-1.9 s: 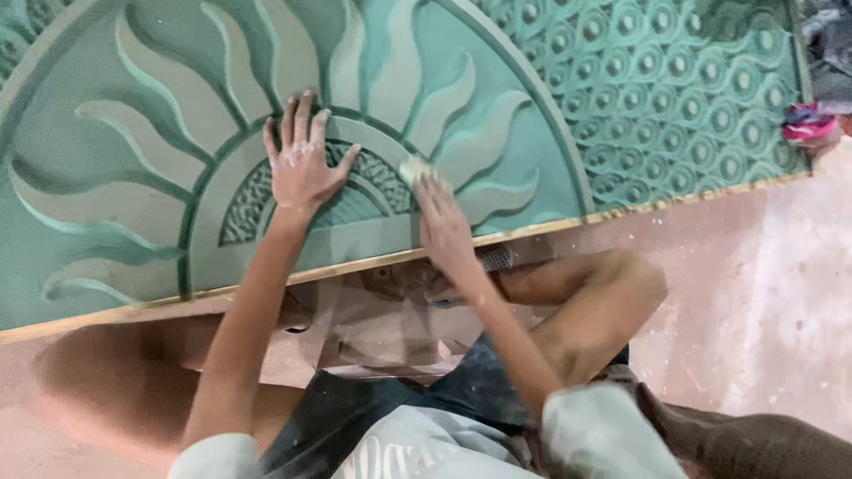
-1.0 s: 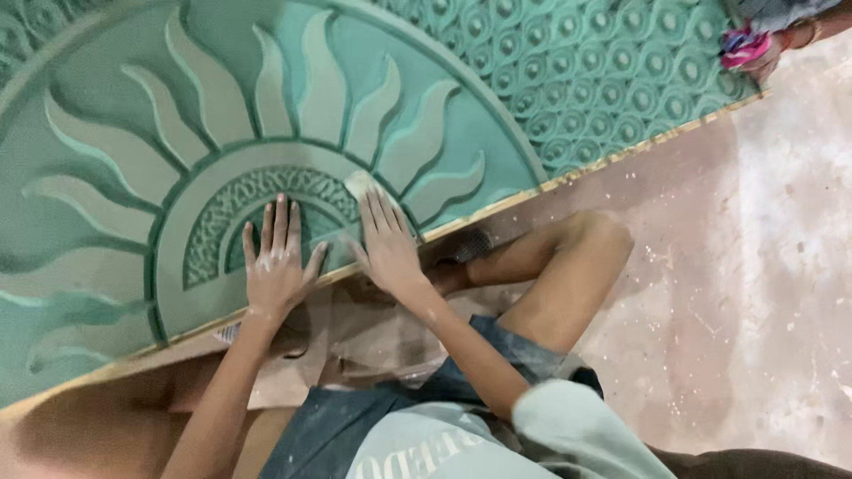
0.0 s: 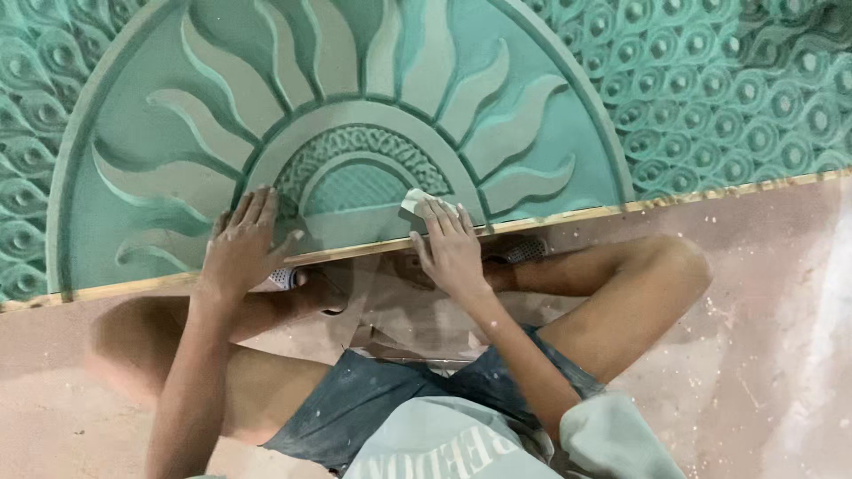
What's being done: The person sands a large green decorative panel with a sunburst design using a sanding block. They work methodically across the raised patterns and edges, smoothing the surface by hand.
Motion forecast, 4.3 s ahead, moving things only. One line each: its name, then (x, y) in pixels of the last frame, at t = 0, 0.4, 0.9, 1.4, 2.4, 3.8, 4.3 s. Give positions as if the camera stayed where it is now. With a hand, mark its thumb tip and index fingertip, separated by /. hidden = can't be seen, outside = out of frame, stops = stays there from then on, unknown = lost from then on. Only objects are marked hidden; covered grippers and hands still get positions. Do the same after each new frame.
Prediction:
small pale folded sanding pad: (417, 204) (384, 205) (415, 189) (395, 168) (420, 184) (410, 171) (389, 161)
left hand: (305, 238)/(279, 191) (317, 242)/(298, 203) (330, 255)/(316, 216) (336, 249)/(324, 212) (376, 263)/(363, 212) stops
right hand: (406, 239)/(415, 207) (371, 240)/(377, 205) (381, 221)/(403, 181) (386, 209)/(394, 176) (416, 188)/(425, 184) (401, 167)/(408, 163) (396, 171)/(407, 163)

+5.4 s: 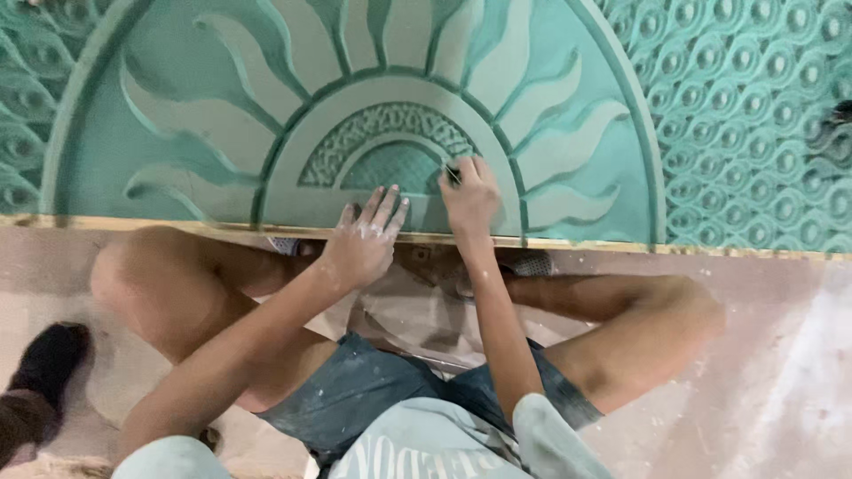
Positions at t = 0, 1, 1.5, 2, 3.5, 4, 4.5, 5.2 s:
small pale folded sanding pad: (451, 173) (394, 148) (397, 141) (412, 124) (395, 126) (405, 136) (434, 152) (435, 152)
left hand: (384, 247)/(400, 201) (345, 209)/(346, 161) (322, 229)/(315, 130) (308, 212)/(286, 87) (296, 205)/(275, 78) stops
right hand: (437, 170)/(449, 165) (415, 152)/(412, 139) (403, 143)/(398, 140) (396, 136)/(398, 130) (396, 142)/(393, 134) (418, 145)/(414, 135) (438, 154)/(441, 149) (441, 164)/(446, 158)

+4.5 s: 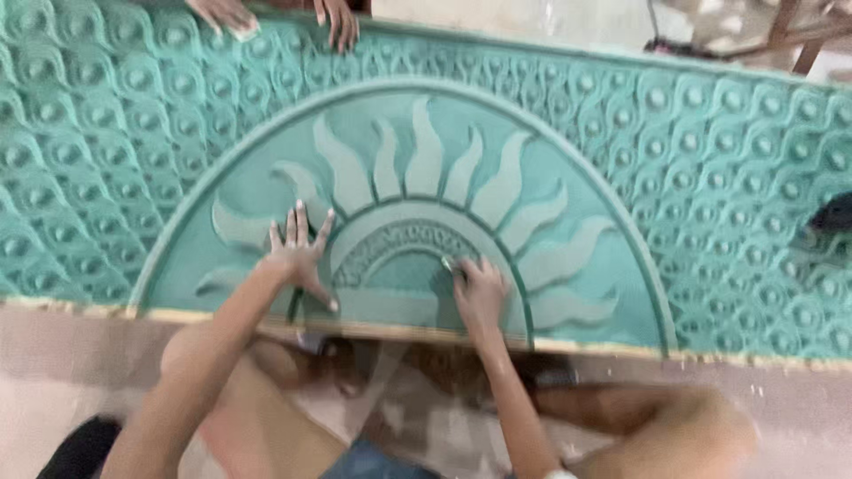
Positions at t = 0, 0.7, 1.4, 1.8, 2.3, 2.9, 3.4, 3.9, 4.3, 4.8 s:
small pale folded sanding pad: (453, 267) (454, 267) (414, 251) (368, 305) (385, 290) (398, 290) (398, 294) (377, 272) (346, 280) (369, 291)
left hand: (332, 313)/(327, 211) (331, 312)/(328, 212) (331, 314)/(327, 212) (338, 310)/(331, 220) (384, 362)/(362, 294) (377, 324)/(350, 279) (352, 302)/(347, 281) (337, 295)/(332, 280) (327, 292)/(324, 280) (320, 289)/(312, 260)
right hand: (456, 269)/(458, 265) (459, 277)/(463, 273) (410, 261)/(413, 255) (382, 321)/(376, 307) (404, 314)/(399, 289) (399, 320)/(394, 288) (377, 318)/(373, 286) (385, 290)/(375, 266) (354, 294)/(345, 276) (349, 317)/(335, 286)

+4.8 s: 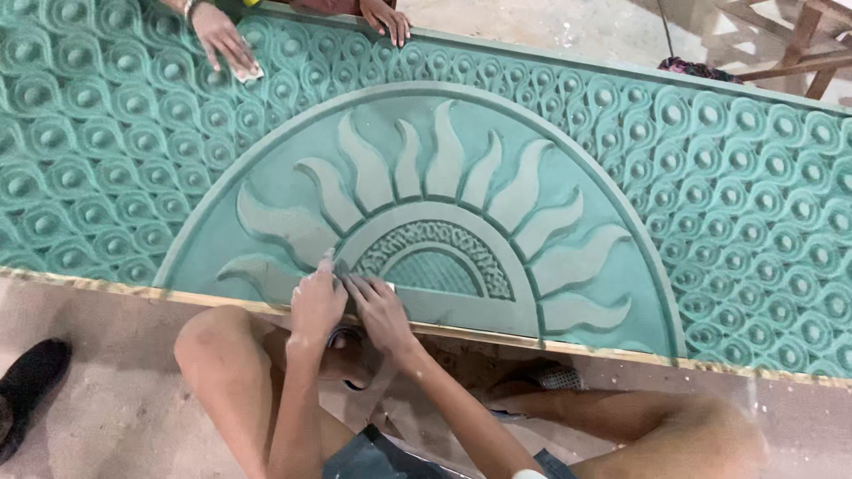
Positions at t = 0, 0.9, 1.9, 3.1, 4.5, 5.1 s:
small pale folded sanding pad: (385, 287) hidden (355, 276) (585, 372) (534, 370) (547, 365)
left hand: (336, 283)/(330, 254) (344, 280)/(338, 258) (329, 287)/(333, 265) (430, 378)/(425, 318) (450, 377)/(437, 319) (450, 377)/(438, 319)
right hand: (364, 311)/(352, 280) (368, 289)/(361, 277) (359, 293)/(354, 283) (605, 395)/(606, 367) (539, 400)/(536, 371) (548, 382)/(545, 362)

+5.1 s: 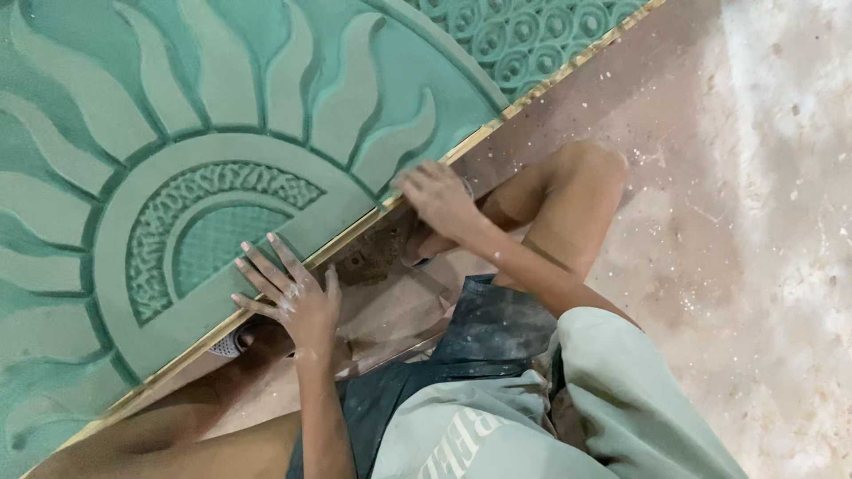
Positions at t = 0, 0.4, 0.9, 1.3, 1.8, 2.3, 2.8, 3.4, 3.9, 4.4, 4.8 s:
small pale folded sanding pad: (397, 186) (378, 195) (482, 92) (466, 76) (421, 37) (472, 84) (409, 20) (365, 1) outside (410, 18) outside
left hand: (334, 268)/(269, 238) (330, 273)/(266, 241) (330, 273)/(265, 243) (332, 272)/(265, 244) (240, 169)/(183, 156) (248, 170)/(189, 151) (252, 164)/(194, 143) (249, 169)/(196, 146) (250, 171)/(199, 147) (248, 163)/(200, 137) (247, 159)/(198, 132)
right hand: (409, 199)/(392, 186) (385, 201)/(385, 189) (477, 92)/(488, 88) (466, 83)/(476, 66) (406, 39)/(428, 35) (462, 82)/(482, 74) (404, 26)/outside outside outside (398, 15)/(415, 7) (326, 14)/outside

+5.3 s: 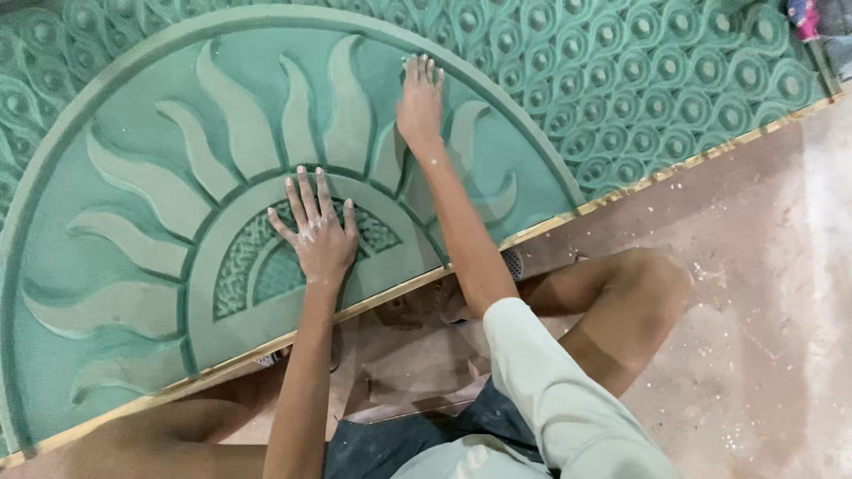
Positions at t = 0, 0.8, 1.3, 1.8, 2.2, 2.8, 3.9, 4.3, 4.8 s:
small pale folded sanding pad: (406, 65) (478, 254) (614, 233) (639, 208) (634, 106) (635, 138) (572, 207) (563, 199) (564, 191)
left hand: (346, 202)/(316, 171) (344, 212)/(302, 175) (386, 221)/(360, 208) (556, 314)/(552, 293) (593, 313)/(587, 298) (612, 308)/(614, 290) (491, 81)/(452, 48) (465, 162)/(457, 123) (458, 146)/(453, 113)
right hand: (405, 89)/(413, 39) (500, 274)/(475, 253) (611, 238)/(629, 208) (645, 207)/(642, 193) (637, 113)/(635, 98) (643, 144)/(640, 126) (562, 198)/(576, 198) (557, 201)/(570, 198) (557, 194)/(569, 191)

